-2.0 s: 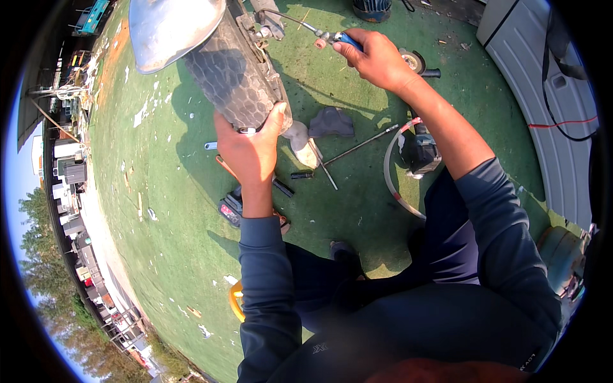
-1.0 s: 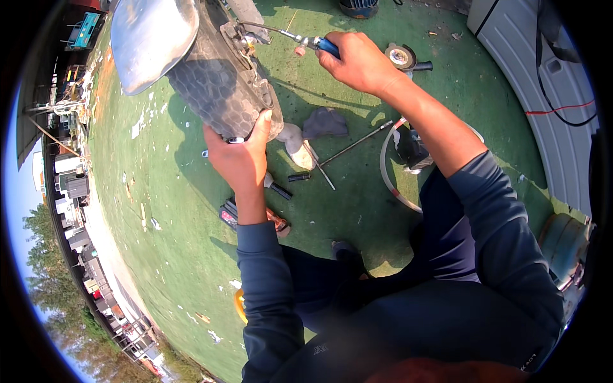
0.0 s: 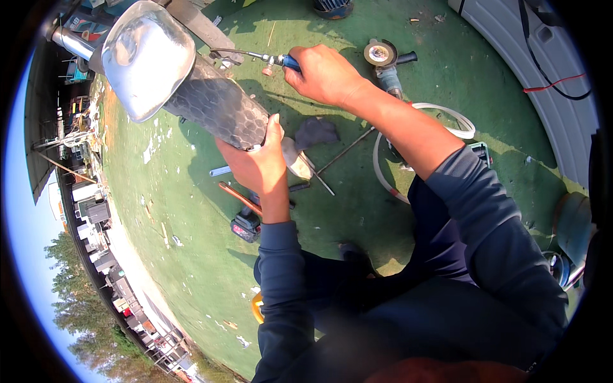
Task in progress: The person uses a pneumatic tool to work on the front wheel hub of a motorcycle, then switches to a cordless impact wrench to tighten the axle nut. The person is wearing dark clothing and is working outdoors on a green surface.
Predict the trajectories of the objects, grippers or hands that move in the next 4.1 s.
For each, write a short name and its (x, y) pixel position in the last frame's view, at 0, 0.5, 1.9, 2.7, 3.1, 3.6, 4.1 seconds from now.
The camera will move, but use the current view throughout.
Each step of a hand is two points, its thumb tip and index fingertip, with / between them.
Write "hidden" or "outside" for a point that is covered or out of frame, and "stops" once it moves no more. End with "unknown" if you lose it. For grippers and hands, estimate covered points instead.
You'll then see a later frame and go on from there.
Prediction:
blue-handled gas torch: (286, 61) (280, 63) (284, 59) (276, 62) (272, 59) (267, 60) (268, 64)
yellow lighter: (254, 148) (266, 170) (499, 234) (495, 237) (341, 174) hidden hidden
left hand: (274, 117)/(222, 125) (281, 134)/(246, 140) (499, 281)/(529, 261) (507, 273)/(536, 255) (362, 146)/(354, 136) (274, 115)/(211, 121) (274, 113)/(210, 119)
right hand: (291, 73)/(299, 69) (289, 74)/(295, 71) (291, 71)/(299, 66) (286, 74)/(292, 72) (281, 72)/(287, 69) (277, 75)/(284, 74) (279, 78)/(283, 76)

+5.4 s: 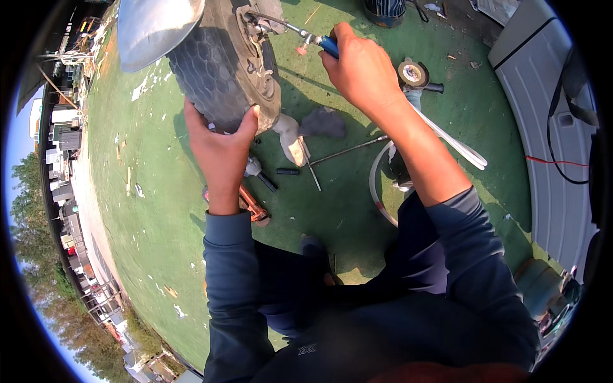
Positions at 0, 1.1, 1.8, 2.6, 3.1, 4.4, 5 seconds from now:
blue-handled gas torch: (326, 43) (336, 45) (358, 43) (364, 41) (361, 41) (449, 83) (529, 116)
motorcycle front wheel: (226, 69) (253, 52) (277, 43) (305, 42) stops
yellow lighter: hidden hidden hidden (353, 168) (352, 133) (399, 127) hidden
left hand: (254, 110)/(198, 89) (295, 83)/(237, 63) (303, 77)/(258, 62) (376, 162)/(369, 161) (328, 70)/(342, 78) (399, 66)/(400, 81) (346, 66)/(334, 70)
right hand: (329, 57)/(342, 47) (336, 58)/(350, 50) (337, 62)/(346, 51) (334, 59)/(347, 53) (335, 57)/(346, 52) (410, 93)/(421, 93) (520, 126)/(524, 124)

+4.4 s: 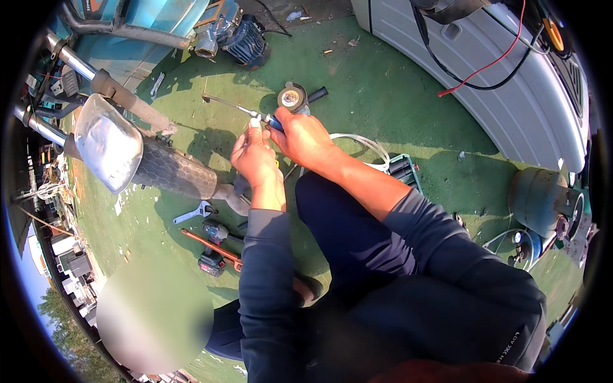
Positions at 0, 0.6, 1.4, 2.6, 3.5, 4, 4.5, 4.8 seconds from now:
blue-handled gas torch: (271, 121) (425, 60) (371, 76) hidden (375, 77) stops
yellow lighter: (278, 164) hidden hidden hidden hidden hidden (162, 211) (161, 209)
orange pipe wrench: (215, 248) (215, 248) (215, 248) (222, 237) (276, 183) (311, 196) (310, 189) (312, 189)
small dark axle nut: hidden hidden hidden hidden (212, 218) (189, 209) (163, 197) (145, 189)
left hand: (252, 120)/(260, 128) (197, 168)/(200, 168) (173, 287)/(180, 284) (268, 326)/(251, 316) (213, 238)/(212, 236) (225, 201)/(224, 200) (145, 185)/(149, 186) (143, 181)/(149, 184)
right hand: (273, 132)/(283, 125) (412, 72)/(419, 65) (386, 75)/(385, 65) (230, 247)/(226, 240) (285, 186)/(281, 186) (317, 197)/(312, 194) stops

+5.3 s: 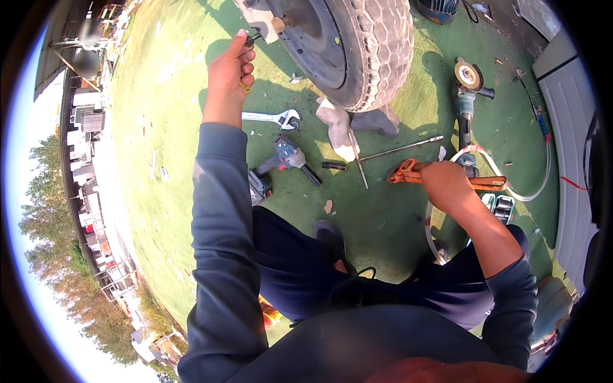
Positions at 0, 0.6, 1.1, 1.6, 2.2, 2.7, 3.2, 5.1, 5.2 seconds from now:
left hand: (244, 31)/(250, 47) (238, 29)/(246, 47) (235, 30)/(244, 48) (244, 29)/(249, 45) (250, 27)/(258, 46) (251, 31)/(255, 38) (253, 40)/(252, 37) (247, 37)/(254, 41) (243, 38)/(253, 42)
right hand: (436, 185)/(433, 185) (432, 190)/(431, 188) (434, 198)/(430, 190) (437, 189)/(432, 187) (442, 184)/(438, 179) stops

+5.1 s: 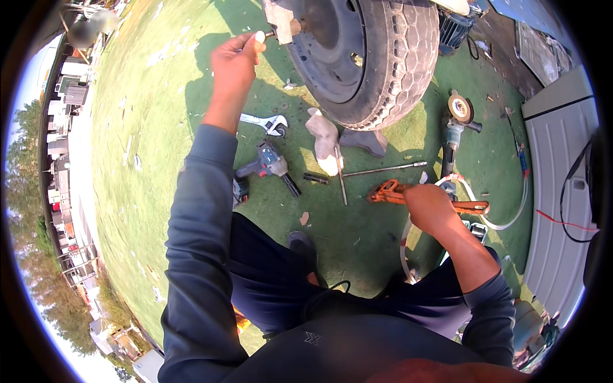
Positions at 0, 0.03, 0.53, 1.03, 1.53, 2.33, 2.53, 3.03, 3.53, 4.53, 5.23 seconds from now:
yellow lighter: hidden hidden (236, 82) (237, 82) (249, 92) hidden hidden hidden hidden (249, 85) (243, 85)
small dark axle nut: (264, 37) (261, 38) (241, 42) (244, 41) (261, 38) (265, 36) (261, 36) (264, 37) (262, 36) stops
left hand: (257, 32)/(262, 38) (253, 32)/(260, 39) (225, 40)/(249, 40) (233, 37)/(248, 42) (257, 34)/(263, 43) (264, 38)/(263, 36) (263, 36)/(262, 30) (258, 33)/(261, 36) (258, 29)/(263, 43) (261, 37)/(260, 33) (257, 27)/(258, 39)

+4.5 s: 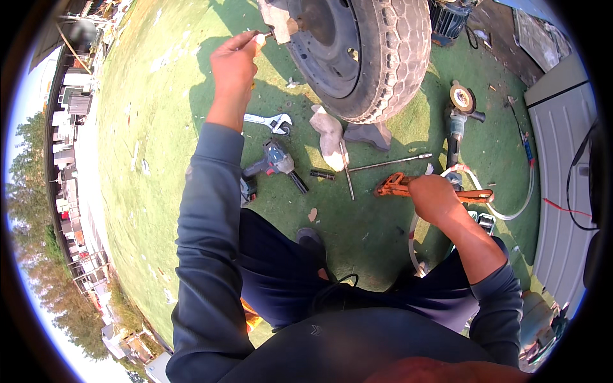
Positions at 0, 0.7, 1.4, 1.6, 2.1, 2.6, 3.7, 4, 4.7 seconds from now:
left hand: (261, 38)/(259, 34) (256, 29)/(258, 41) (258, 28)/(259, 43) (257, 29)/(258, 35) (259, 35)/(256, 34) (257, 35)/(255, 36) (253, 32)/(253, 40) (254, 35)/(254, 38) (252, 29)/(257, 44)

